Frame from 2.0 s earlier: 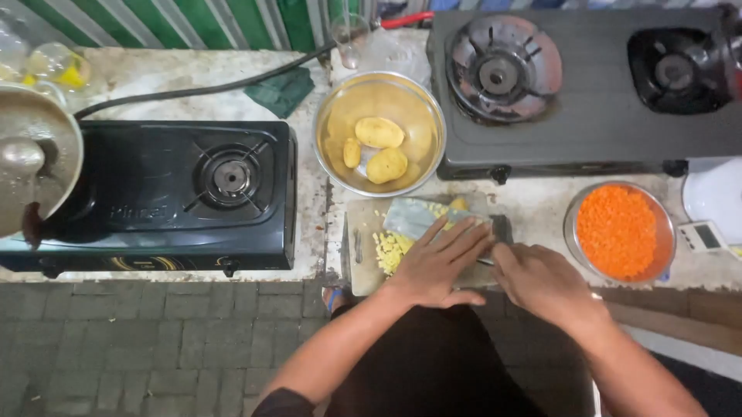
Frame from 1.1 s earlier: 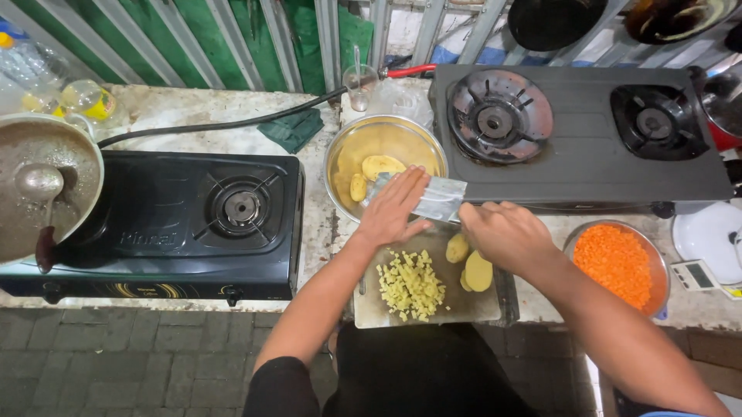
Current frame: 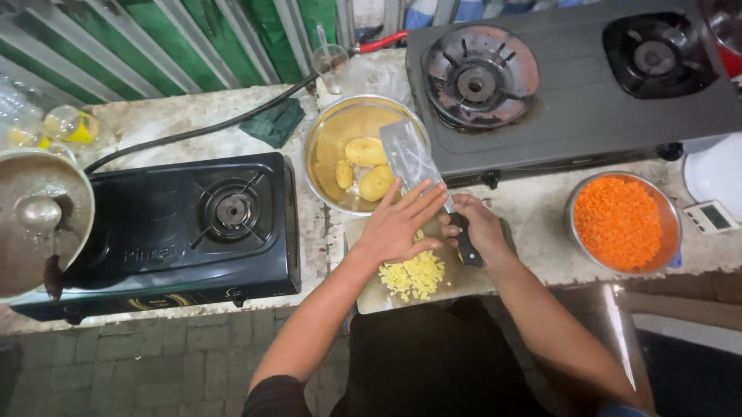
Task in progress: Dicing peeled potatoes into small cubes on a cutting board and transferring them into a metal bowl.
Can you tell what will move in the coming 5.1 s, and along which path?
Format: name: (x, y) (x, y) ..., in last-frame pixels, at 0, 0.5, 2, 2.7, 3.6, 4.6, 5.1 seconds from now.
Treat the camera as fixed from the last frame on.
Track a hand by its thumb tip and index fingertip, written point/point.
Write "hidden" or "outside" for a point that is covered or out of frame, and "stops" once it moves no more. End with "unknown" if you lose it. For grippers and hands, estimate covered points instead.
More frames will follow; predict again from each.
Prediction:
steel cleaver with black handle: (417, 166) (435, 190) (447, 278) (431, 276) (454, 259) (381, 225) (466, 261)
bunch of diced potato: (416, 276) (416, 276) (427, 262) (423, 265) (444, 256) (366, 176) (359, 177)
left hand: (444, 249)/(449, 195) (404, 187)/(385, 156) (436, 285)/(413, 240) (433, 269)/(427, 248) (453, 259)/(452, 240) (374, 146)/(362, 137) (362, 160)/(363, 138)
right hand: (455, 205)/(453, 200) (473, 223)/(470, 212) (446, 315)/(443, 310) (411, 328)/(413, 306) (414, 325)/(420, 295) (381, 274)/(381, 248) (477, 300)/(478, 293)

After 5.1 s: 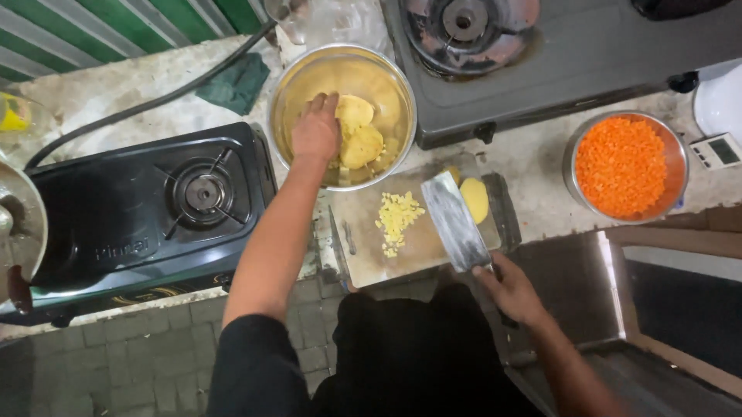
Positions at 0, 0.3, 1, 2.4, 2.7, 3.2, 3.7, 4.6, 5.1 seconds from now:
steel cleaver with black handle: (458, 226) (458, 245) (438, 230) (435, 205) (415, 166) (394, 219) (513, 209) (514, 183) (536, 199)
bunch of diced potato: (398, 218) (398, 218) (405, 215) (431, 205) (406, 159) (349, 138) (341, 135) stops
left hand: (336, 122)/(335, 96) (401, 227)/(392, 213) (416, 246)/(405, 185) (441, 206)/(424, 181) (418, 163)/(395, 138) (326, 101)/(329, 92) (334, 115)/(329, 128) (395, 224)/(390, 226) (392, 243)/(392, 243)
right hand: (472, 268)/(472, 258) (474, 279)/(470, 286) (451, 264)/(446, 270) (434, 260)/(431, 269) (416, 227)/(418, 239) (421, 268)/(429, 276) (527, 255)/(533, 243) (523, 228)/(530, 215) (535, 252)/(546, 240)

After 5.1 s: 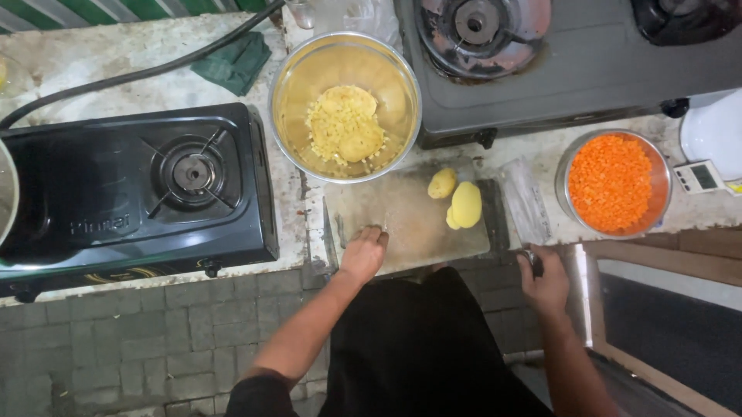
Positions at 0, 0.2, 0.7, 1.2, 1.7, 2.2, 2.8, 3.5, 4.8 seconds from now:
steel cleaver with black handle: (527, 206) (519, 207) (478, 208) (446, 172) (496, 198) (472, 223) (550, 205) (512, 225) (481, 240)
stack of peeled potato slices: (465, 205) (465, 205) (465, 205) (465, 205) (465, 205) (465, 205) (465, 205) (462, 207) (450, 221)
left hand: (383, 239)/(383, 239) (385, 253)/(385, 250) (396, 274)/(392, 275) (382, 169)/(386, 153) (340, 188)/(342, 190) (369, 334)/(389, 290) (443, 237)/(444, 236) (448, 196)/(455, 171) (444, 227)/(453, 215)
right hand: (522, 258)/(534, 247) (516, 263)/(528, 251) (485, 266)/(494, 254) (466, 228)/(468, 212) (503, 252)/(513, 240) (476, 292)/(504, 263) (534, 257)/(553, 239) (517, 272)/(523, 260) (497, 286)/(497, 270)

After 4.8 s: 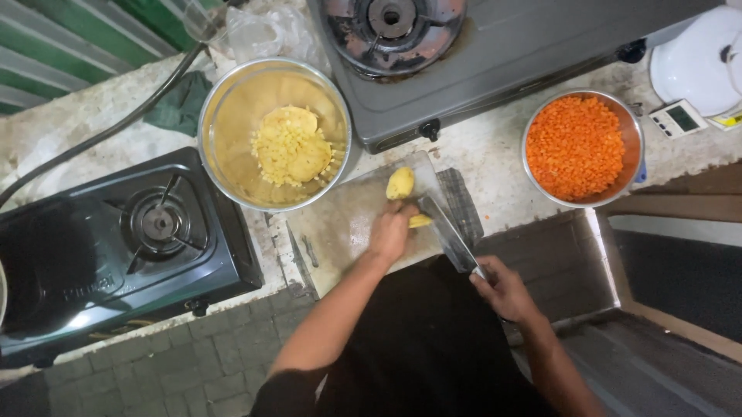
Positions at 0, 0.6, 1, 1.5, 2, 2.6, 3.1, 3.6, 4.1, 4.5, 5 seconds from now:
steel cleaver with black handle: (449, 235) (406, 237) (402, 237) (398, 244) (398, 243) (399, 245) (396, 248) (396, 253) (392, 236) (384, 237) (383, 237)
stack of peeled potato slices: (416, 220) (368, 240) stops
left hand: (410, 228)/(418, 214) (367, 262)/(365, 241) (382, 253)/(362, 229) (383, 246)/(358, 229) (390, 262)/(360, 227) (373, 260)/(370, 239) (371, 263)/(369, 240) (363, 257)/(366, 237) (373, 254)/(375, 245) stops
right hand: (472, 279)/(470, 263) (436, 275)/(434, 258) (433, 276)/(432, 260) (432, 283)/(429, 270) (433, 283)/(428, 270) (427, 292)/(425, 277) (421, 296)/(419, 283) (421, 302)/(419, 286) (409, 273)/(417, 269) (404, 278)/(413, 267) (405, 276)/(413, 274)

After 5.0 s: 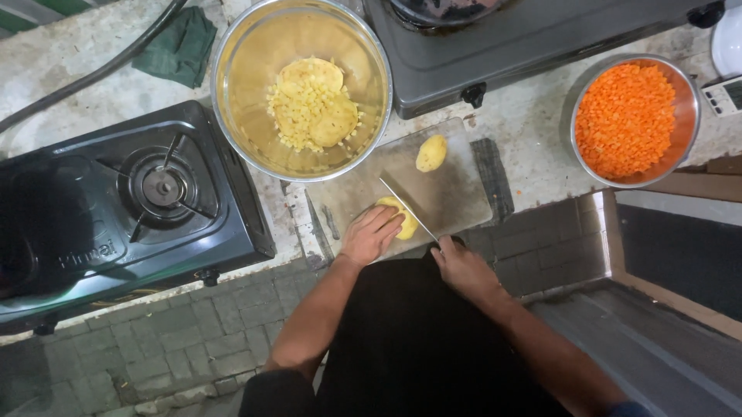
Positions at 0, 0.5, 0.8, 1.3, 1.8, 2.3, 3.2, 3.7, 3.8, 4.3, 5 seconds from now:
steel cleaver with black handle: (410, 211) (405, 202) (406, 205) (404, 212) (403, 204) (405, 205) (395, 199) (398, 211) stops
right hand: (434, 253)/(441, 251) (429, 241)/(436, 245) (430, 244)/(439, 249) (432, 254)/(439, 258) (429, 246)/(435, 246) (428, 249)/(436, 249) (419, 239)/(426, 237) (424, 254)/(433, 251) (425, 254)/(434, 255) (426, 245)/(429, 248) (422, 250)/(428, 243)

